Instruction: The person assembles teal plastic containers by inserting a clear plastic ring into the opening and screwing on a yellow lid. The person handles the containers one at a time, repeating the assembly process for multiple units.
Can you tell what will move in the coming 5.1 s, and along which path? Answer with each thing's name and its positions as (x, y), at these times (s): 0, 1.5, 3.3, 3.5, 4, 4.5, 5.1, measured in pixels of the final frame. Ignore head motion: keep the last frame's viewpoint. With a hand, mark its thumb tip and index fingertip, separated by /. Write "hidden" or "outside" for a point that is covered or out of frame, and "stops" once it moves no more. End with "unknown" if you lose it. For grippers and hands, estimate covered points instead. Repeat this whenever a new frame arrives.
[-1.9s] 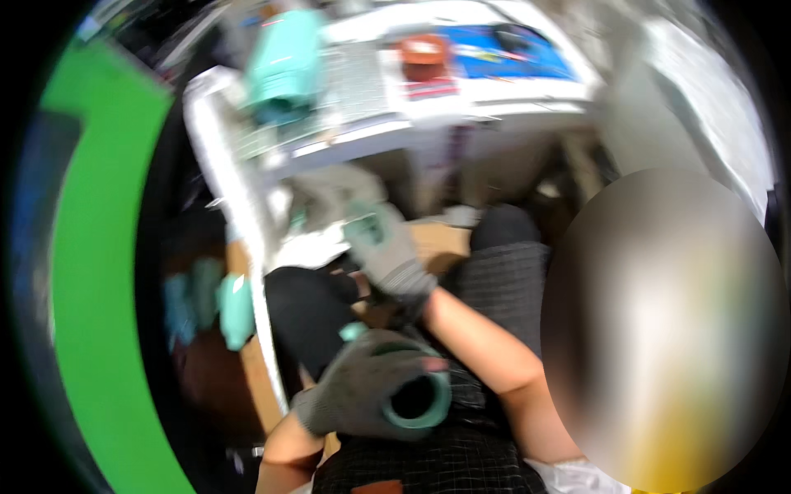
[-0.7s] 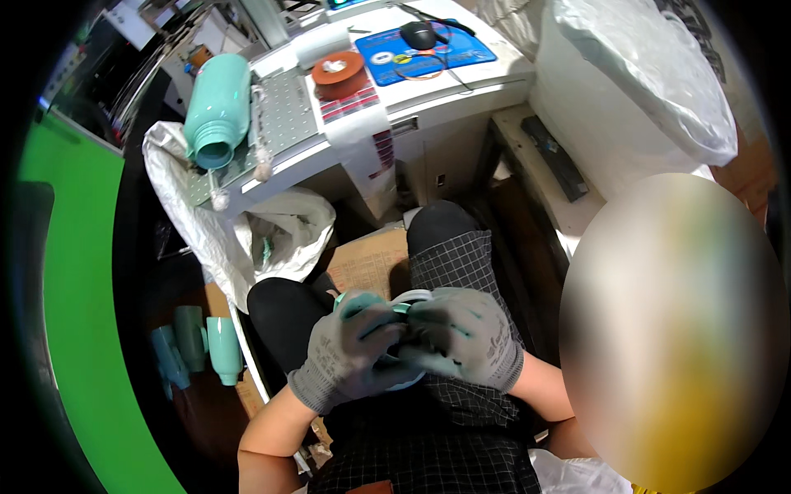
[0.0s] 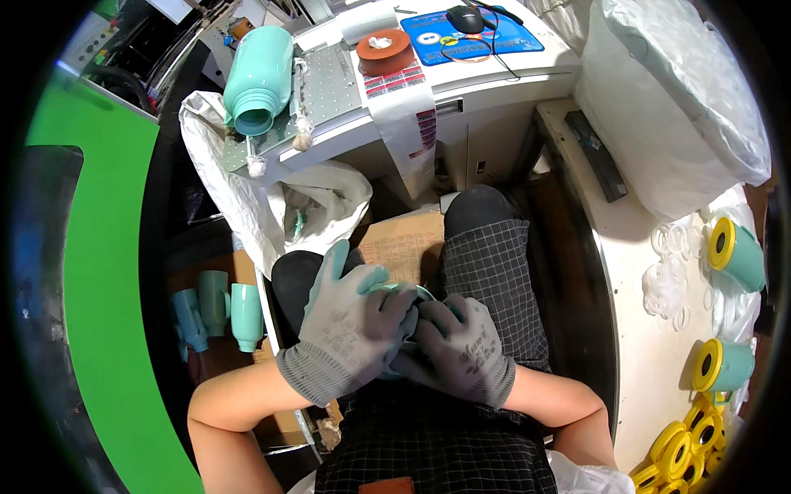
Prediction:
teal plastic container with handle: (393, 340) (568, 243) (533, 264) (551, 250) (463, 68) (241, 83) (258, 79)
teal plastic container with handle: (258, 79) (258, 79) (258, 79) (258, 79) (225, 114) (361, 338) (384, 340)
red and white barcode sticker: hidden hidden (496, 227) (536, 202) (410, 23) hidden hidden
left hand: (399, 324)/(404, 295) (410, 161)/(384, 153) (485, 225)/(481, 231) (394, 220)/(364, 208) (262, 168)/(233, 135) (389, 326)/(365, 272) (338, 309)/(331, 260)
right hand: (401, 359)/(418, 331) (599, 334)/(616, 297) (515, 347)/(585, 312) (553, 337)/(605, 294) (505, 168)/(563, 94) (270, 117)/(246, 100) (406, 240)/(414, 189)

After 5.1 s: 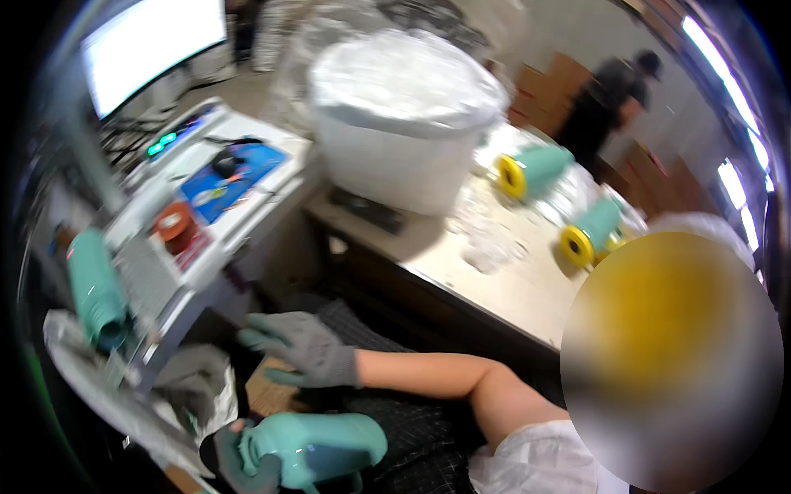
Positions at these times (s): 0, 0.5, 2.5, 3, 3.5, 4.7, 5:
teal plastic container with handle: (315, 450) (321, 428) (279, 422) (315, 402) (310, 397) (574, 189) (574, 189)
yellow lid with black center: hidden (628, 365) (458, 312) (354, 340) (366, 337) (549, 208) (549, 208)
red and white barcode sticker: hidden hidden (302, 427) (317, 381) (337, 378) hidden hidden
left hand: (268, 454)/(233, 423) (258, 404)/(246, 380) (194, 444)/(191, 430) (286, 430)/(278, 421) (242, 438)/(254, 428) (269, 405)/(245, 389) (283, 401)/(244, 382)
right hand: (269, 373)/(247, 333) (616, 369)/(638, 358) (487, 273)/(464, 281) (376, 383)/(358, 335) (389, 376)/(368, 332) (560, 218)/(556, 231) (473, 261)/(466, 252)

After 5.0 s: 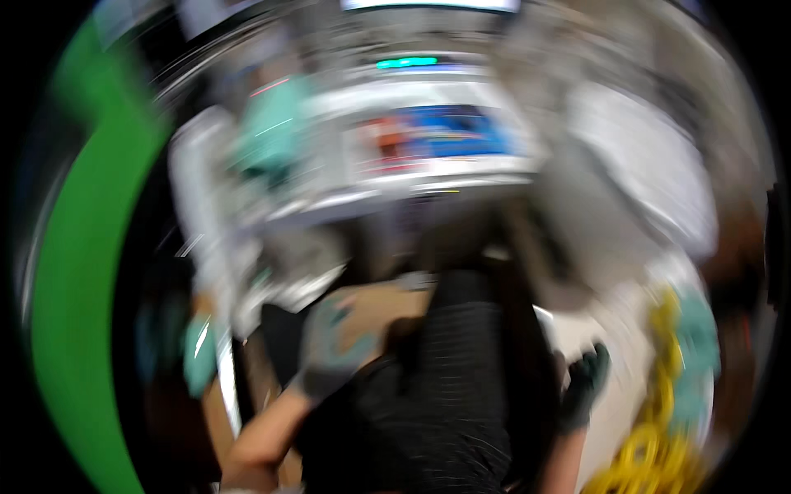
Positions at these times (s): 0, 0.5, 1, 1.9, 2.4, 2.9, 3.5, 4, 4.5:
teal plastic container with handle: (199, 354) (199, 354) (236, 364) (360, 380) (357, 390) (336, 396) (364, 382) (385, 370) hidden
clear plastic ring: (621, 374) (621, 374) (621, 374) (621, 374) hidden hidden (618, 386) (533, 306) hidden
left hand: (364, 338)/(348, 300) (191, 365)/(183, 373) (164, 331)/(150, 324) (442, 419)/(453, 368) (379, 425)/(384, 358) (354, 413)/(363, 375) (392, 365)/(410, 321) (398, 373)/(384, 287) (373, 364)/(354, 353)
right hand: (589, 355)/(590, 343) (468, 359)/(467, 349) (380, 374)/(380, 356) (425, 411)/(420, 403) (528, 380)/(531, 365) (407, 332)/(409, 321) (610, 384)/(614, 386) (528, 326)/(532, 312) (362, 396)/(373, 358)

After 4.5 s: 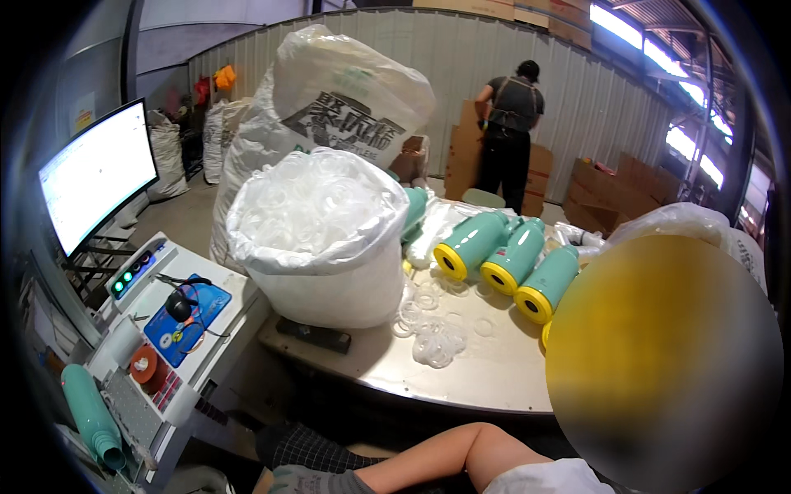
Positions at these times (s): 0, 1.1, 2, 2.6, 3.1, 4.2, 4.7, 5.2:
teal plastic container with handle: hidden outside outside outside outside outside (269, 440) (130, 414)
red and white barcode sticker: hidden hidden hidden hidden (204, 415) outside (248, 405) (99, 409)
white paper strip of red stickers: (183, 421) (183, 421) (195, 425) (178, 405) (181, 406) (190, 416) stops
left hand: outside outside (223, 459)/(218, 445) (194, 409)/(185, 405) (206, 424)/(197, 420) outside (152, 478)/(116, 451) unknown
right hand: outside outside (205, 408)/(203, 408) (210, 413)/(203, 406) (214, 412)/(206, 402) outside/(351, 478) (358, 424)/(332, 410) (186, 442)/(161, 381)

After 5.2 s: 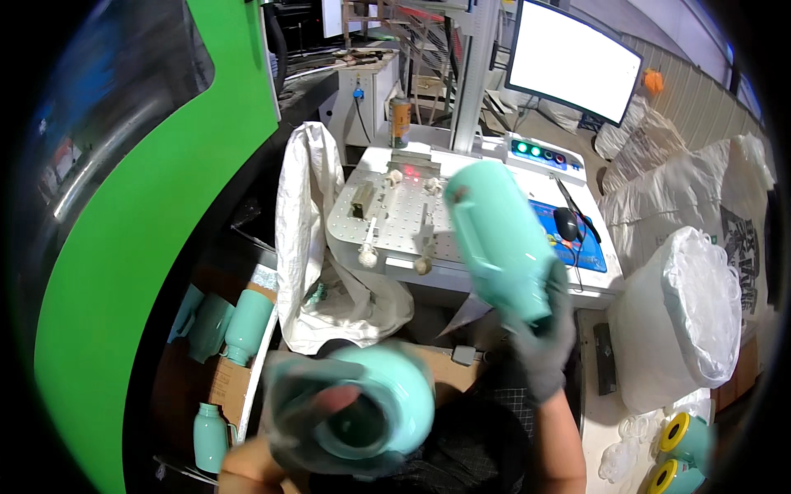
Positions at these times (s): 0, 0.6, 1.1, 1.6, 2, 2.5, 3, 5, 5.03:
teal plastic container with handle: (368, 405) (427, 458) (441, 455) (444, 449) (434, 425) (442, 405) (478, 409) hidden hidden
teal plastic container with handle: (501, 242) (439, 183) (407, 178) stops
yellow lid with black center: outside outside outside outside outside (545, 416) (571, 422) hidden hidden
left hand: (399, 442)/(372, 372) (428, 446)/(438, 404) (392, 413)/(404, 373) (430, 369)/(435, 348) (362, 343)/(373, 335) (358, 373)/(386, 372) (369, 378)/(382, 362) (246, 356)/(248, 358) (248, 356)/(246, 355)
right hand: (504, 311)/(555, 264) (411, 235)/(414, 221) (597, 473)/(602, 471) outside outside/(632, 493) (510, 443)/(542, 409) (555, 446)/(562, 414) (545, 395)/(543, 379) (540, 394)/(538, 378)

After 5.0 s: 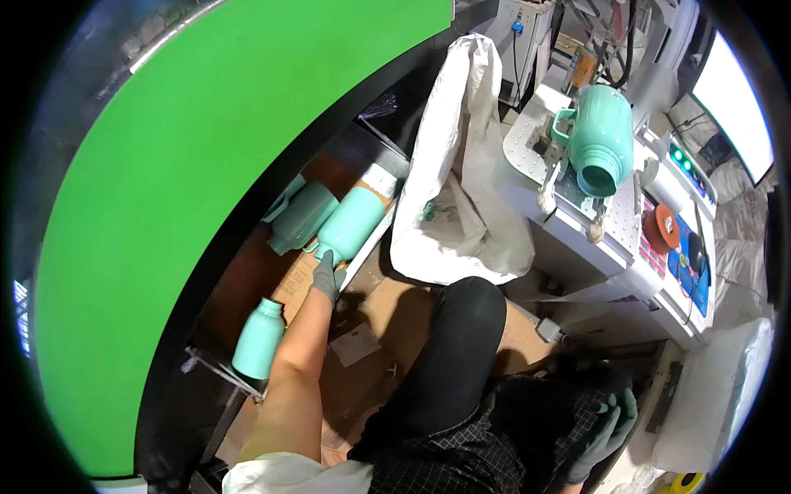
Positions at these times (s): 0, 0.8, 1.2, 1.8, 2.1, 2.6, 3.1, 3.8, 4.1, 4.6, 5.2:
teal plastic container with handle: (350, 225) (571, 439) (551, 441) (571, 445) (550, 429) (546, 431) (563, 412) (513, 410) (547, 441) (555, 450) (556, 448)
clear plastic ring: outside outside outside outside outside (624, 463) (612, 455) (585, 438) (568, 426) (564, 441) (564, 440)
left hand: (336, 258)/(334, 257) (549, 474)/(593, 442) (536, 478)/(585, 437) (519, 468)/(572, 430) (543, 423)/(583, 386) (558, 427)/(592, 382) (553, 444)/(558, 435) (538, 402)/(569, 389) (539, 413)/(554, 407) (560, 420)/(573, 418) (558, 422)/(567, 416)
right hand: (622, 411)/(626, 394) (561, 459)/(570, 451) (556, 485)/(563, 476) (581, 386)/(600, 374) outside (619, 478)/(625, 474) (539, 436)/(557, 420) (512, 412)/(514, 400) (519, 446)/(537, 440) (522, 452)/(542, 452) (524, 453)/(543, 456)

